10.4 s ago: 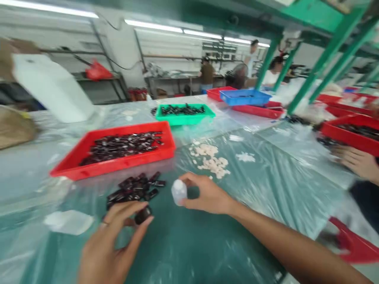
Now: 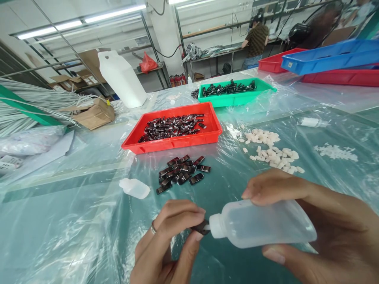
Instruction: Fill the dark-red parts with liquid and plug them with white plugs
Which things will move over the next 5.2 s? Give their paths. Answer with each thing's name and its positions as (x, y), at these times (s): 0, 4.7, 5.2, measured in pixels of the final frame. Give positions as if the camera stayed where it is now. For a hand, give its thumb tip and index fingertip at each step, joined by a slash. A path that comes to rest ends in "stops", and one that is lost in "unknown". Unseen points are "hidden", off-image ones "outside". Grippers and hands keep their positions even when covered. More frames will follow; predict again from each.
translucent squeeze bottle with nozzle: (263, 223) (229, 184) (230, 185)
right hand: (252, 241)/(253, 202) (229, 195)/(228, 173) (337, 165)/(334, 152)

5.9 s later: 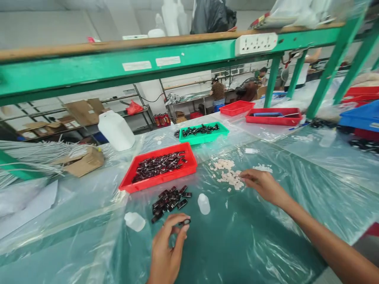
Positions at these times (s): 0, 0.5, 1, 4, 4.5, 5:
small white plug: (239, 176) (180, 216) (180, 220) hidden hidden hidden
small white plug: hidden hidden hidden (237, 172) (188, 208) (187, 213)
right hand: (237, 178)/(237, 178) (187, 215)/(182, 217) (187, 220)/(179, 220) (234, 172)/(235, 171) (188, 214)/(188, 210) (193, 214)/(185, 215)

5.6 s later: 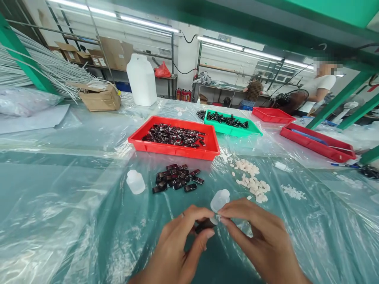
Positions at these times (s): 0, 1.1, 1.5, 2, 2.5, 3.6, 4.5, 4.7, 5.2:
translucent squeeze bottle with nozzle: (220, 200) (220, 200) (220, 200) (220, 200) (220, 200) (220, 200) (226, 202) (222, 206) (223, 208)
small dark-red part: (206, 225) (206, 227) (206, 230) (205, 227) (199, 198) hidden hidden hidden hidden
small dark-red part: hidden hidden hidden hidden hidden hidden (200, 211) (197, 202) (193, 196)
left hand: (207, 228)/(215, 219) (210, 225)/(215, 232) (210, 229)/(216, 238) (212, 227)/(218, 224) (209, 205)/(197, 195) (194, 192)/(190, 187) (205, 204)/(201, 191) (199, 203)/(199, 193) (196, 196)/(198, 193)
right hand: (226, 218)/(219, 219) (229, 228)/(219, 229) (228, 233)/(219, 237) (226, 237)/(215, 240) (279, 175)/(276, 164) (234, 212)/(228, 193) (233, 210)/(223, 195) (224, 213)/(219, 195) (226, 211)/(224, 193)

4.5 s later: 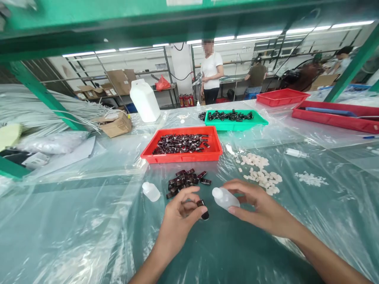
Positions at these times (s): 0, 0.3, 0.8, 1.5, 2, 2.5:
translucent squeeze bottle with nozzle: (226, 199) (224, 203) (225, 205) (234, 208) (244, 221) (247, 224)
small dark-red part: (203, 209) (198, 202) (192, 198) (197, 203) (200, 206) (201, 207)
left hand: (205, 203)/(202, 191) (199, 202)/(199, 194) (194, 197)/(197, 194) (198, 205)/(201, 201) (198, 208)/(206, 201) (199, 209)/(206, 201)
right hand: (228, 206)/(219, 193) (223, 209)/(218, 194) (225, 207)/(221, 192) (232, 219)/(226, 199) (237, 232)/(227, 204) (238, 226)/(233, 206)

